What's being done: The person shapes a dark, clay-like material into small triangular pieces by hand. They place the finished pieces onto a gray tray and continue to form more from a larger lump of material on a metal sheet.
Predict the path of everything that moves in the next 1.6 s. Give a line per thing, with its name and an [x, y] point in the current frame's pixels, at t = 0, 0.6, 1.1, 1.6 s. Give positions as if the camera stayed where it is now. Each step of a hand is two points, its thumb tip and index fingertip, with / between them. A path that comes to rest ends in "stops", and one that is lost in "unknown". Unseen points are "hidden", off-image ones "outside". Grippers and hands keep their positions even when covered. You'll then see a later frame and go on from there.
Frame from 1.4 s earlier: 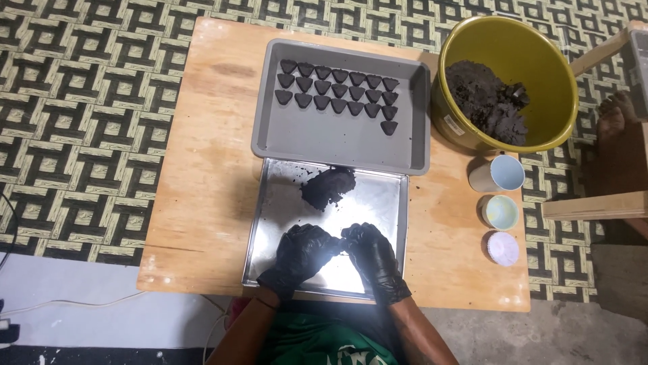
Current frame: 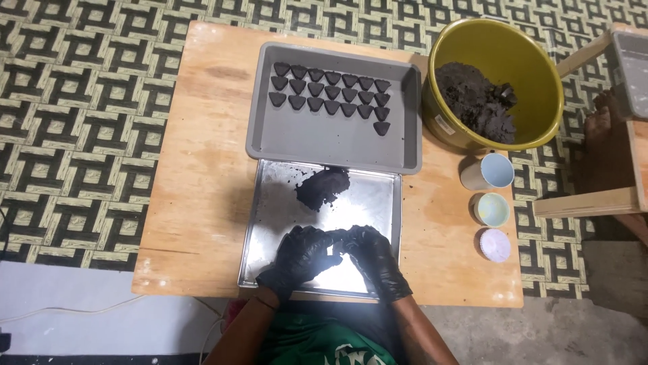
right hand: [357, 231]/[357, 228] [358, 235]/[360, 229] [352, 234]/[360, 232] [367, 226]/[371, 231]

